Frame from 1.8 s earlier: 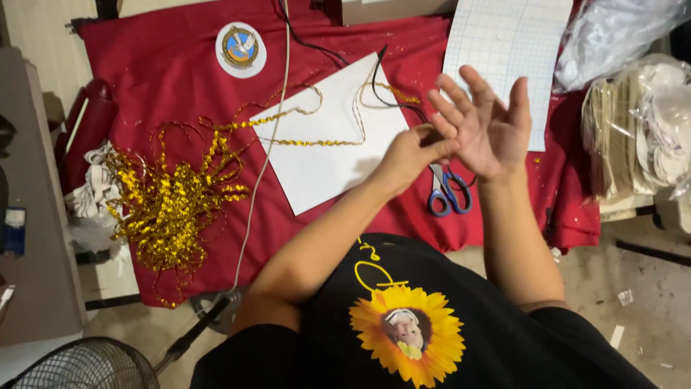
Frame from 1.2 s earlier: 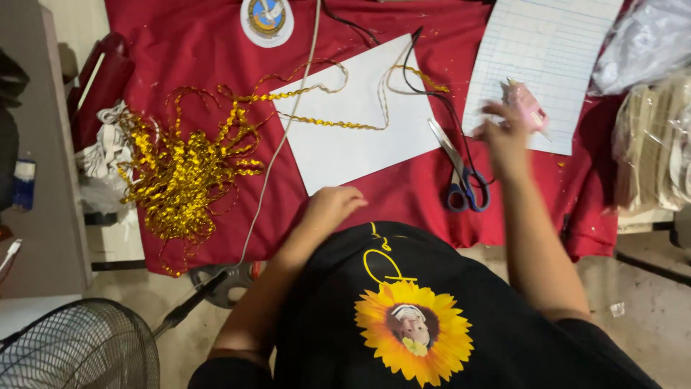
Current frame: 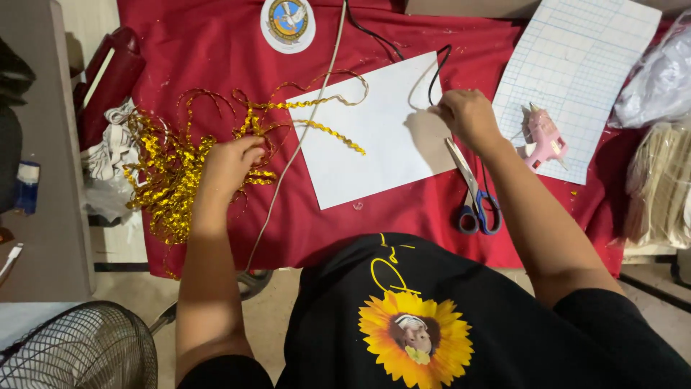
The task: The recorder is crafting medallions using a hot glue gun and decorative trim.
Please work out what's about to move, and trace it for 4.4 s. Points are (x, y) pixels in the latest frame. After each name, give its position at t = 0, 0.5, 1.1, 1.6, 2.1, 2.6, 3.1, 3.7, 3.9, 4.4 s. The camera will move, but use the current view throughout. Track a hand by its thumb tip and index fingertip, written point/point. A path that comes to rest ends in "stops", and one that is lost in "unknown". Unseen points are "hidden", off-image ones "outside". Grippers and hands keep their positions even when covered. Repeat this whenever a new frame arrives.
pink hot glue gun: (545, 137) (545, 137) (545, 137) (545, 137) (545, 137) (545, 137) (545, 137) (545, 137) (545, 137) (567, 125)
round paper dove emblem: (287, 21) (287, 21) (281, 24) (253, 7) (323, 69) (369, 142) (384, 135) (390, 136) stops
gold wavy trim strand: (333, 134) (326, 127) (337, 109) (337, 109) (337, 109) (337, 109) (337, 109) (299, 112) (309, 111) (343, 116)
left hand: (262, 149)/(261, 138) (311, 113)/(307, 107) (287, 39)/(258, 10) (247, 8)/(235, 2) (313, 94)/(307, 70) (352, 135)/(351, 130) (371, 126)/(364, 119) (343, 105)/(345, 102) (356, 110)/(358, 105) (384, 151)/(383, 148)
right hand: (431, 110)/(445, 110) (352, 150)/(352, 137) (412, 155)/(409, 143) (428, 151)/(429, 150) (415, 163)/(409, 138) (401, 158)/(409, 129) (394, 138)/(403, 128) (404, 146)/(414, 123) (482, 151)/(482, 142) (548, 143)/(547, 148)

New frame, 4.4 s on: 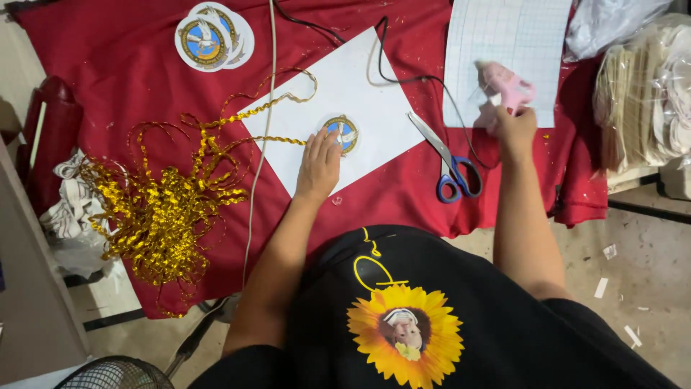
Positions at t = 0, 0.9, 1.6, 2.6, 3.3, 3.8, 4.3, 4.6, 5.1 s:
pink hot glue gun: (509, 89) (510, 68) (366, 100) (367, 96) (363, 100) (358, 100) (355, 100) (351, 101) (347, 102)
right hand: (498, 107)/(498, 112) (507, 82)/(504, 70) (375, 102)/(381, 103) (378, 97)/(383, 98) (373, 100)/(378, 105) (370, 100)/(375, 101) (367, 102)/(375, 102) (364, 103)/(371, 103) (360, 103)/(368, 104)

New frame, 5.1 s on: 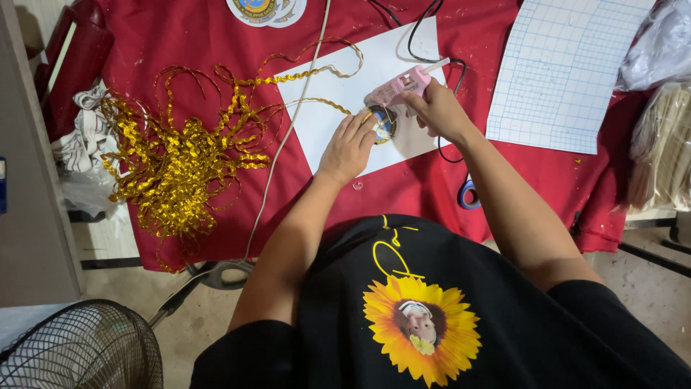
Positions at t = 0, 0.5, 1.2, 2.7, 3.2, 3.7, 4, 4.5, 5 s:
pink hot glue gun: (402, 89) (397, 89) (418, 86) (557, 108) (562, 102) stops
right hand: (405, 94)/(412, 97) (400, 96)/(408, 97) (418, 91)/(421, 96) (556, 122)/(557, 139) (393, 131)/(381, 108) (393, 129)/(384, 106) (393, 129)/(386, 105) (429, 95)/(434, 96) (388, 104)/(394, 105)

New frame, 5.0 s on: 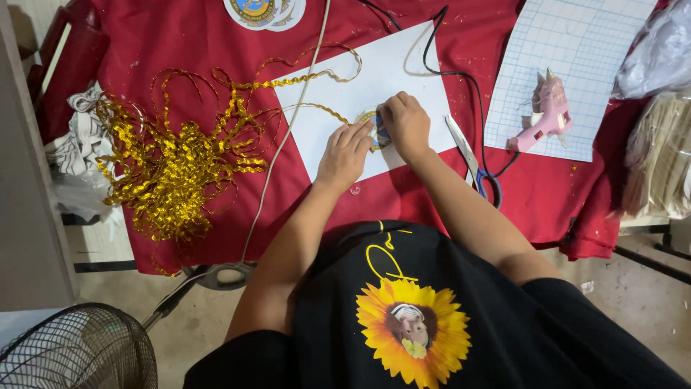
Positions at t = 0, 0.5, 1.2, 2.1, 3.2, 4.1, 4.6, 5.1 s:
gold wavy trim strand: (325, 109) (325, 109) (318, 99) (318, 111) (313, 115) (313, 118) (312, 119) (310, 124)
left hand: (367, 146)/(368, 140) (366, 145)/(369, 139) (381, 99)/(379, 90) (372, 106)/(368, 104) (366, 108)/(362, 105) (364, 109)/(358, 107) (363, 108)/(358, 107) (361, 110)/(351, 104)
right hand: (382, 108)/(388, 109) (400, 94)/(406, 97) (390, 99)/(392, 97) (388, 112)/(388, 107) (391, 130)/(382, 108) (391, 128)/(378, 108) stops

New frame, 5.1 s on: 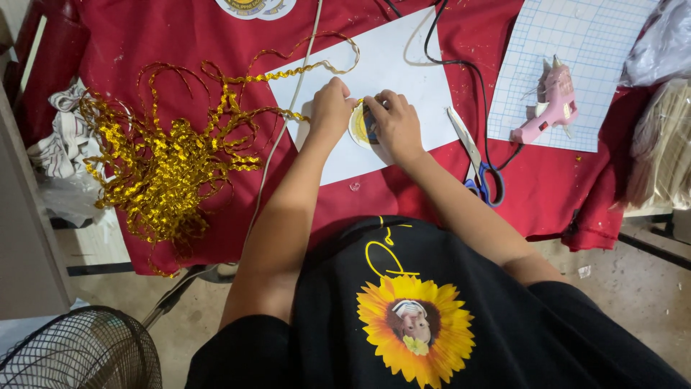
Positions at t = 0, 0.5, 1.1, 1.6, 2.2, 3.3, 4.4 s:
gold wavy trim strand: (300, 117) (303, 118) (304, 133) (304, 134) (294, 141) (296, 142) (304, 142)
right hand: (382, 121)/(367, 98) (376, 120)/(361, 98) (377, 120)/(362, 98) (382, 120)/(367, 96) (377, 120)/(365, 94) (398, 88)/(401, 89) (383, 103)/(380, 96)

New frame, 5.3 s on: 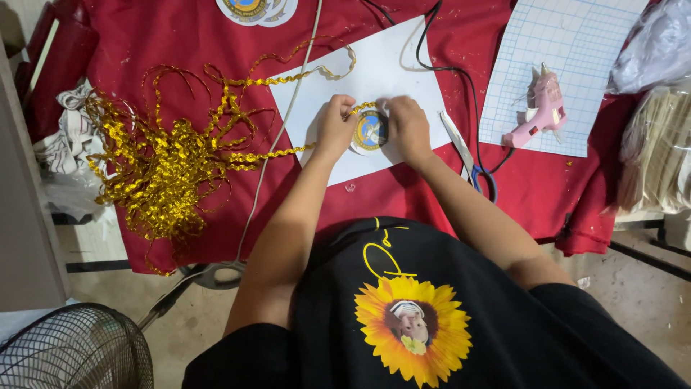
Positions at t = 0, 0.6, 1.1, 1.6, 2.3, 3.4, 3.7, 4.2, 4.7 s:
round paper dove emblem: (369, 130) (368, 137) (371, 144) (391, 136) (386, 110) (346, 110) (343, 108) (365, 111) (366, 110)
gold wavy trim strand: (304, 148) (279, 153) (279, 152) (273, 163) (263, 161) (377, 136) (350, 121) (305, 109) (308, 116)
left hand: (356, 116)/(351, 102) (351, 119)/(351, 97) (361, 122)/(364, 96) (372, 123)/(371, 100) (359, 102)/(357, 85) (405, 177)/(414, 181) (361, 132)/(357, 137) (358, 147)/(354, 122) (354, 132)/(348, 128)
right hand: (391, 121)/(377, 104) (407, 77)/(404, 84) (413, 83)/(407, 95) (394, 105)/(395, 106) (399, 118)/(395, 117) (366, 92)/(372, 69) (362, 142)/(355, 118) (376, 139)/(373, 129) (379, 132)/(370, 124)

